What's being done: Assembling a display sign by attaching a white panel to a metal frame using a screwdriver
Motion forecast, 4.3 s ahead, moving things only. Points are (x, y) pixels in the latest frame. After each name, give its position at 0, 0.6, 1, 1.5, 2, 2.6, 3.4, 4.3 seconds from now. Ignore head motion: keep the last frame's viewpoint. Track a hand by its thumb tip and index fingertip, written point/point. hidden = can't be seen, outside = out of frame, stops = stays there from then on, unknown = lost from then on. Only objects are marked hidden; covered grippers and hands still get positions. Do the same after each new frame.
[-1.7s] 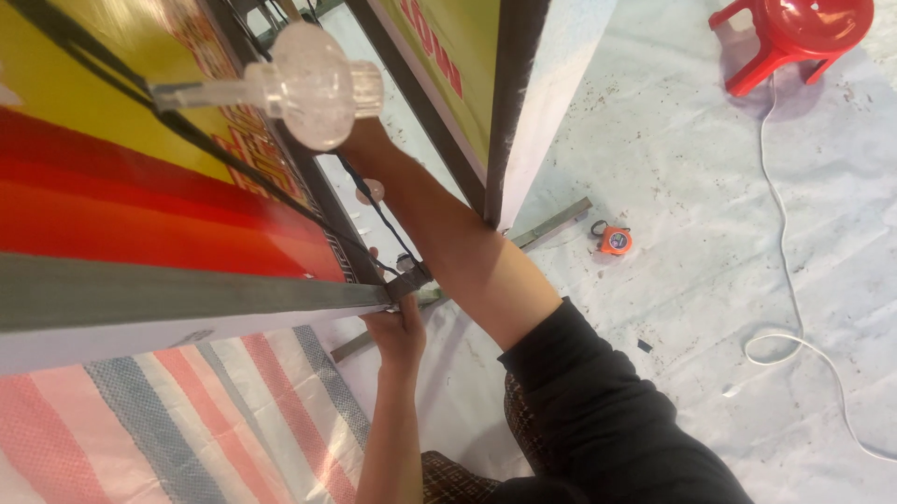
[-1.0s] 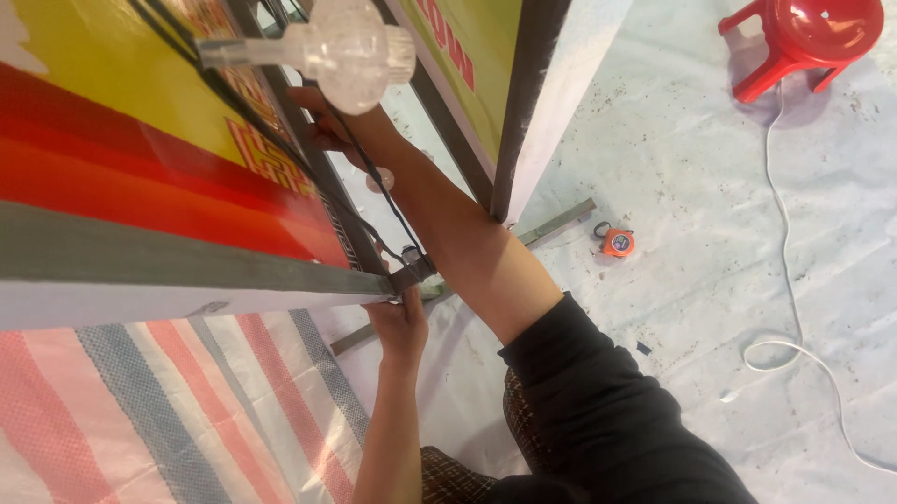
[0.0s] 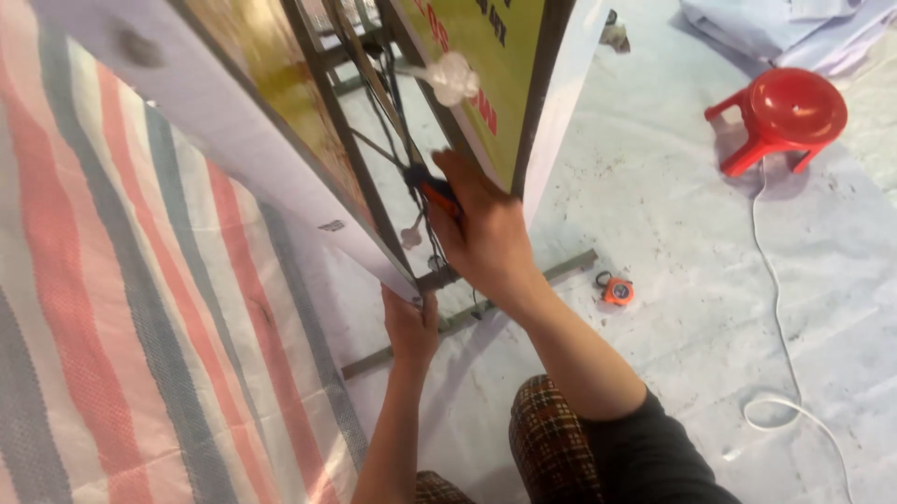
blue and orange screwdriver: (425, 185) (790, 262) outside hidden hidden hidden hidden hidden
left hand: (427, 288)/(384, 264) (369, 290)/(310, 257) (320, 213)/(239, 154) (98, 172)/(16, 61) unknown
right hand: (436, 202)/(432, 162) (729, 302)/(747, 249) outside unknown

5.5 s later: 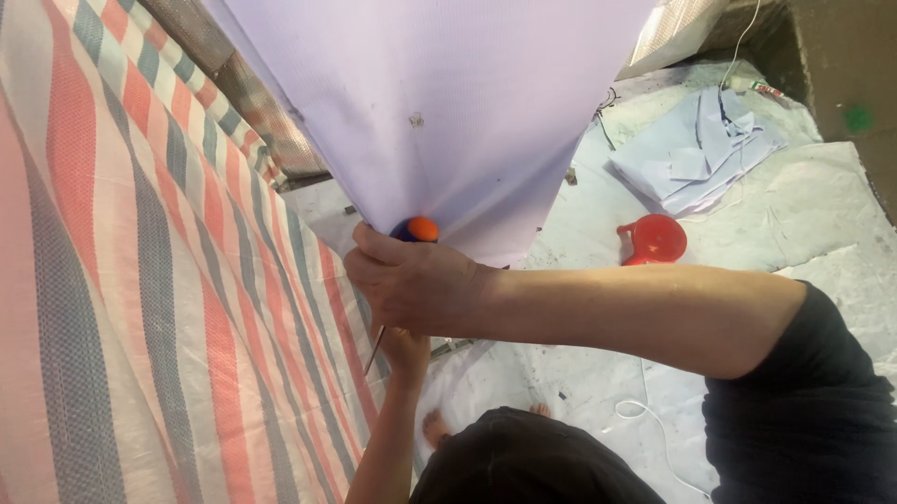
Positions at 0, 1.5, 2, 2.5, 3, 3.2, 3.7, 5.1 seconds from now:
blue and orange screwdriver: (399, 280) (385, 281) (482, 336) (452, 327) (442, 326) (438, 329) (450, 342) (462, 349)
white panel: (442, 105) (414, 120) (418, 130) (385, 149) (351, 157) (349, 156) (351, 154) (393, 150)
left hand: (385, 300)/(386, 314) (400, 280)/(393, 299) (413, 287)/(394, 296) (414, 295)/(387, 300) (415, 299)/(395, 288) (415, 305)/(390, 285) (414, 307)/(396, 286) (423, 323)/(397, 310)
right hand: (391, 271)/(389, 277) (379, 280)/(383, 287) (444, 333)/(444, 326) (418, 314)/(425, 324) (410, 310)/(413, 322) (408, 313)/(411, 323) (416, 325)/(424, 326) (432, 332)/(437, 329)

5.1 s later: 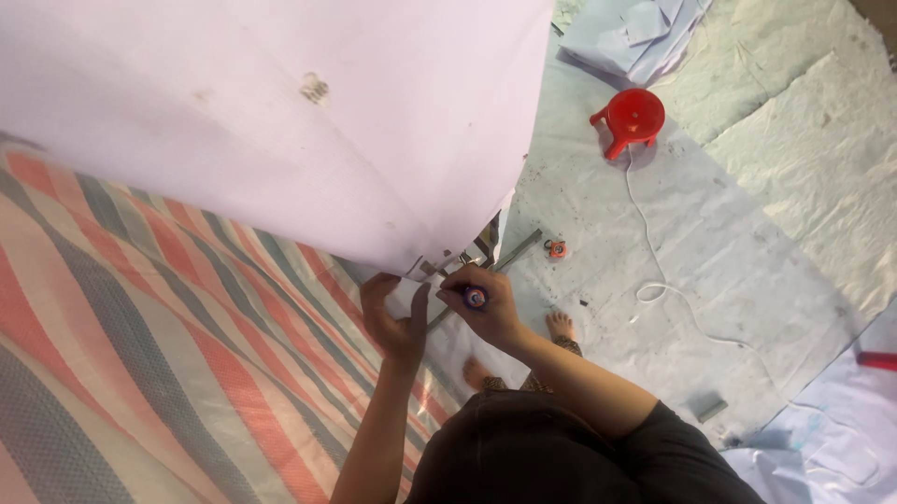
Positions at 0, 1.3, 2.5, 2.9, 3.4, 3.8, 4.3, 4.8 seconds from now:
blue and orange screwdriver: (476, 297) (493, 286) (413, 282) (410, 280) (407, 267) (400, 269) (428, 343) (436, 377)
white panel: (322, 105) (445, 62) (431, 46) (441, 50) (438, 58) (427, 63) (415, 70) (409, 76)
left hand: (426, 285)/(393, 282) (432, 277)/(430, 275) (412, 274)/(406, 268) (385, 285)/(416, 285) (387, 278)/(405, 274) (404, 267)/(410, 260) (410, 264)/(403, 258) (409, 273)/(402, 265)
right hand: (439, 291)/(443, 286) (456, 289)/(456, 284) (397, 266)/(402, 274) (412, 263)/(416, 278) (419, 256)/(401, 269) (411, 259)/(397, 267) (397, 334)/(394, 335) (405, 416)/(408, 399)

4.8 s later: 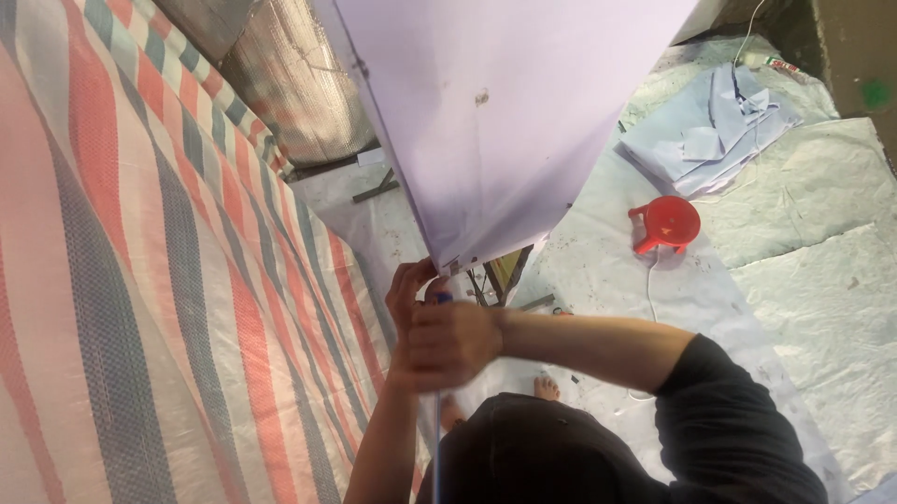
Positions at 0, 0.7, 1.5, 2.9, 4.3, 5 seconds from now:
blue and orange screwdriver: (440, 357) (485, 313) (466, 281) (464, 285) (460, 281) (460, 278)
white panel: (498, 112) (519, 109) (494, 98) (474, 104) (443, 96) (479, 91)
left hand: (442, 268)/(438, 260) (439, 271)/(432, 257) (451, 254)/(421, 242) (465, 247)/(414, 236) (442, 274)/(420, 258) (384, 246)/(369, 228)
right hand: (405, 378)/(409, 369) (450, 302)/(455, 298) (441, 269)/(452, 271) (442, 276)/(457, 281) (435, 278)/(456, 283) (431, 273)/(447, 277)

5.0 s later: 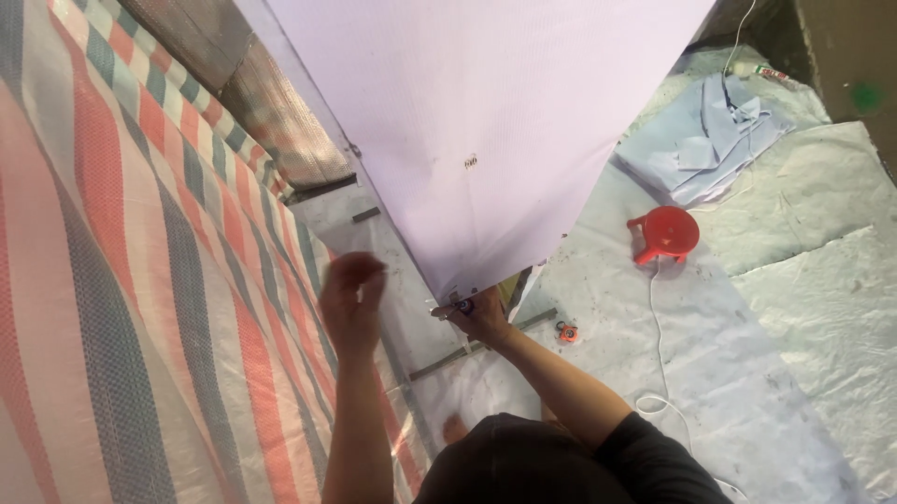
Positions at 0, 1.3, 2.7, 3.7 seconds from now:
blue and orange screwdriver: (464, 307) (461, 303) (452, 300) outside
white panel: (476, 126) (508, 93) (483, 75) (478, 171)
left hand: (389, 281)/(374, 264) (389, 173)/(355, 117) outside outside/(243, 38)

